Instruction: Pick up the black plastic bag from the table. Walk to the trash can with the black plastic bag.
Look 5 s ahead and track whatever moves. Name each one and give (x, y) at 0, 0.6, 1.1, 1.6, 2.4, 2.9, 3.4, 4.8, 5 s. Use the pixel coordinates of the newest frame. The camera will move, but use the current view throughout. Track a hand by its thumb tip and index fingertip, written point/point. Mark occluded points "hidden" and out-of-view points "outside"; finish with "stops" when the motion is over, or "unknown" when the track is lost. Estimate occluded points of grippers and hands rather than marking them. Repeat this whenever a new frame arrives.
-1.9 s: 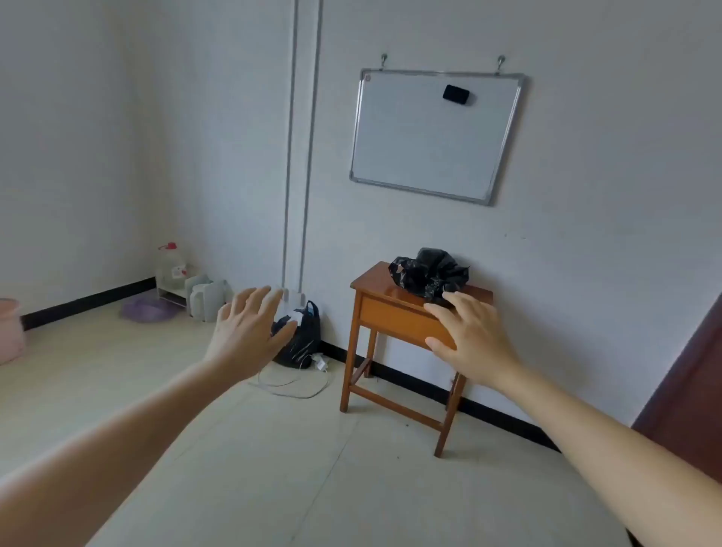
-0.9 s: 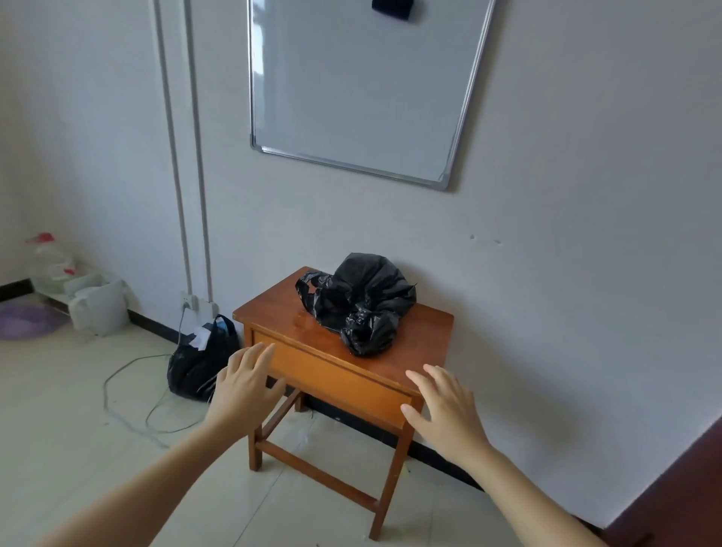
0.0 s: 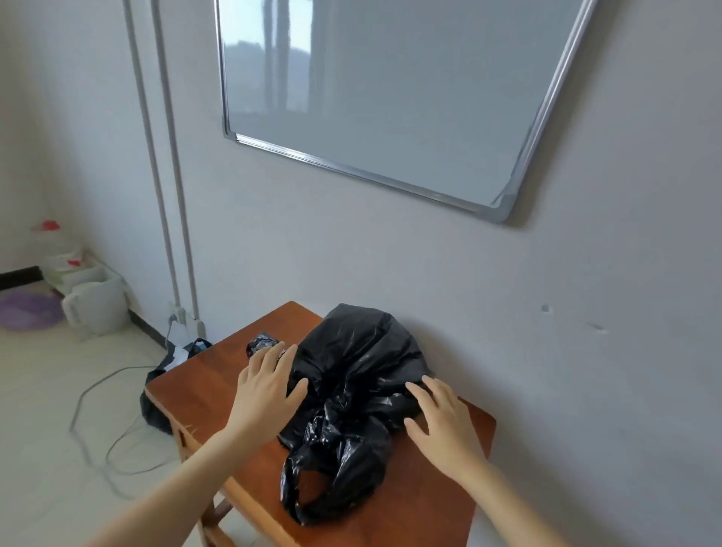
black plastic bag: (347, 406) (347, 406) (376, 401) (376, 421) (175, 509) outside hidden outside outside
left hand: (307, 372)/(294, 339) (352, 352)/(309, 336) (383, 450)/(345, 390) (364, 479)/(344, 439) outside/(78, 531) unknown
right hand: (405, 412)/(406, 376) (358, 345)/(348, 320) (404, 427)/(381, 382) (412, 419)/(394, 386) (236, 438)/(222, 423) outside outside outside outside

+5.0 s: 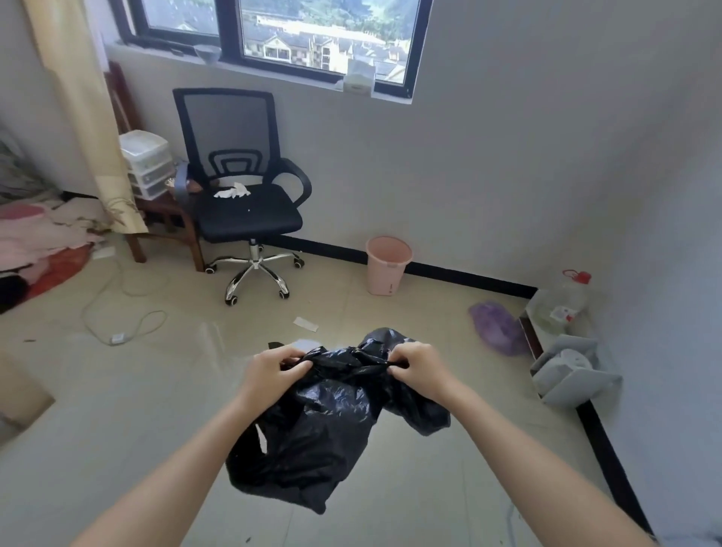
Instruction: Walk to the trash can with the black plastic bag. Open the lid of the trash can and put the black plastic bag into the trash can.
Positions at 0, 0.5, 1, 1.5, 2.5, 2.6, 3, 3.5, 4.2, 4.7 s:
black plastic bag: (333, 406) (300, 275) (352, 241) (379, 218) (405, 220) (402, 230) (386, 276) (387, 282) stops
left hand: (308, 365)/(307, 360) (289, 264)/(292, 264) (346, 232)/(348, 234) (367, 214)/(369, 215) (388, 219)/(388, 220) (386, 228)/(386, 229) (376, 273)/(376, 276) (375, 271)/(372, 271) (378, 269)/(374, 258) (379, 268)/(374, 257)
right hand: (393, 365)/(392, 366) (349, 268)/(350, 270) (394, 244)/(395, 246) (408, 223)/(409, 225) (418, 227)/(420, 227) (414, 235)/(416, 235) (397, 282)/(399, 284) (393, 277)/(393, 280) (392, 265)/(390, 260) (396, 244)/(395, 243)

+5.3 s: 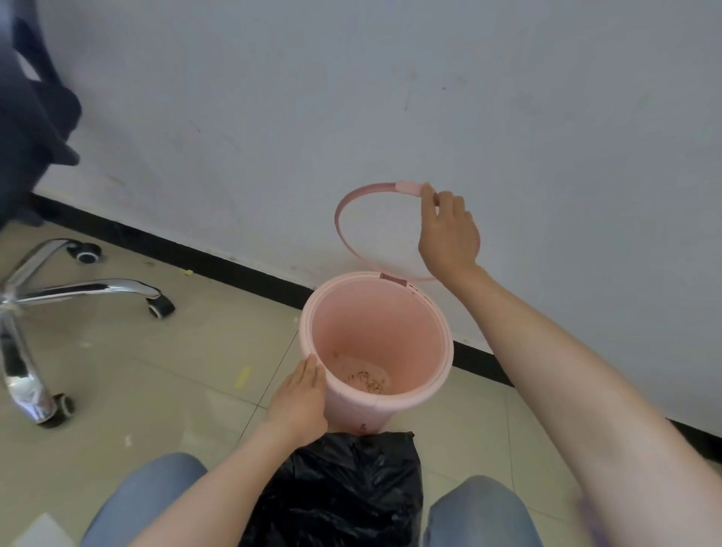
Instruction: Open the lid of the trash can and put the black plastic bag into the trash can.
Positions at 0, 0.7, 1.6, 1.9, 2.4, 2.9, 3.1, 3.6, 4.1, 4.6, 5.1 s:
black plastic bag: (338, 491) (338, 491) (326, 491) (330, 522) (366, 531) outside (423, 546) (575, 446) (402, 402) (375, 394) (372, 392)
pink trash can lid ring: (395, 231) (411, 215) stops
left hand: (313, 400)/(318, 352) (316, 392)/(320, 347) (347, 490)/(354, 446) (357, 530)/(343, 496) (401, 483)/(385, 443) (434, 506)/(424, 489) (461, 507)/(453, 484) (576, 409)/(553, 352) (383, 356)/(354, 314) (365, 354)/(343, 312) (363, 377)/(356, 341)
right hand: (448, 233)/(436, 203) (425, 251)/(422, 206) outside/(364, 528) outside/(409, 531) (418, 518)/(457, 540) (437, 526)/(467, 521) (466, 533)/(493, 517) (605, 397)/(626, 362) (433, 335)/(429, 313) (405, 332)/(422, 308) (381, 358)/(384, 349)

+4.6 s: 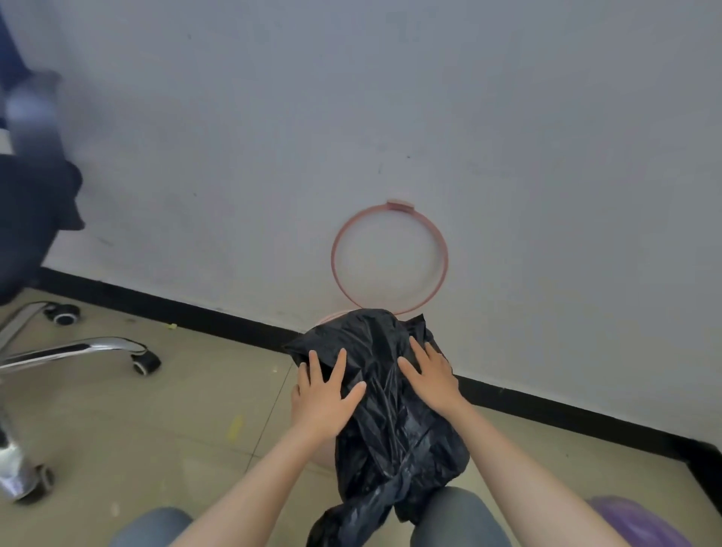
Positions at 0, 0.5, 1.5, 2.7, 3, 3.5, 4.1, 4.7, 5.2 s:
black plastic bag: (378, 412) (372, 416) (366, 422) (365, 373) (366, 379) (368, 355) (376, 356) (382, 361) (383, 358)
left hand: (363, 379)/(340, 345) (361, 404)/(351, 373) (345, 372)/(341, 358) (322, 317)/(326, 299) (384, 402)/(377, 354) (335, 347)/(339, 343) (305, 348)/(315, 345) (341, 358)/(342, 333) (334, 382)/(338, 379)
right hand: (396, 358)/(408, 337) (375, 387)/(376, 380) (387, 393)/(383, 399) (404, 354)/(401, 336) (403, 417)/(393, 385) (427, 322)/(425, 312) (464, 347)/(460, 335) (424, 390)/(416, 382) (462, 402)/(449, 393)

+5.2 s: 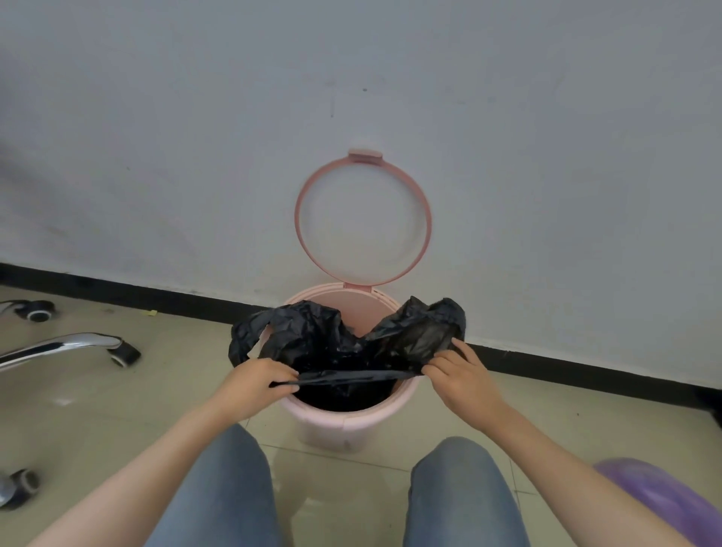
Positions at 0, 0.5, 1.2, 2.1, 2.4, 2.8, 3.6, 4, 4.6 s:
black plastic bag: (350, 350) (349, 380) (344, 377) (338, 373) (336, 370) (333, 401) (344, 434) (345, 442) (348, 439)
left hand: (299, 378)/(306, 373) (298, 438)/(270, 462) (363, 436)/(345, 369) (301, 357)/(263, 328) (298, 361)/(255, 344) (279, 351)/(237, 348) (286, 349)/(270, 321) (295, 369)/(291, 378) (307, 358)/(297, 367)
right hand: (451, 386)/(436, 378) (448, 422)/(436, 417) (408, 366)/(413, 346) (402, 362)/(409, 322) (397, 357)/(405, 318) (398, 386)/(408, 340) (420, 364)/(431, 340) (420, 369)/(411, 365) (407, 358)/(402, 354)

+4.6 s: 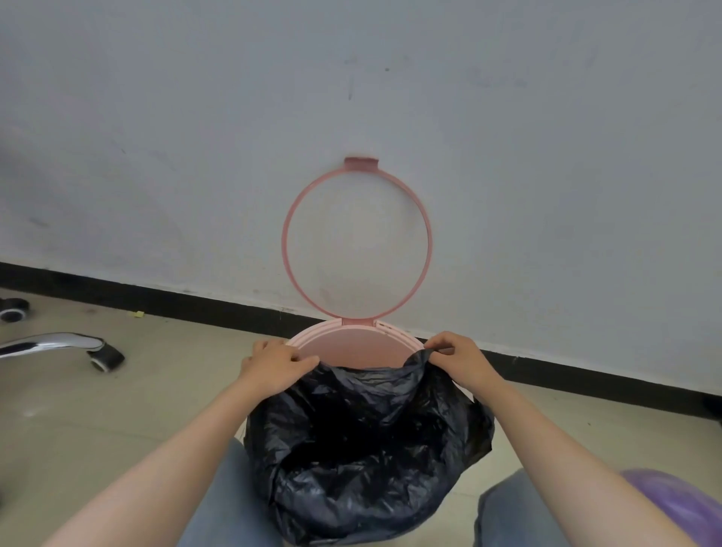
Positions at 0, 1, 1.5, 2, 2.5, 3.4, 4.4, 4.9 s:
black plastic bag: (363, 445) (362, 430) (360, 419) (362, 426) (357, 428) (366, 429) (372, 432) (373, 437)
left hand: (317, 355)/(304, 366) (293, 348)/(295, 351) (289, 339)/(288, 341) (306, 336)/(300, 318) (336, 360)/(312, 334) (313, 376)/(303, 356) (293, 367)/(291, 366) (331, 422)/(330, 406)
right hand: (425, 356)/(421, 352) (414, 327)/(414, 334) (406, 326)/(404, 336) (411, 333)/(407, 326) (373, 353)/(378, 317) (386, 419)/(397, 403) (345, 429)/(341, 405) (379, 437)/(382, 432)

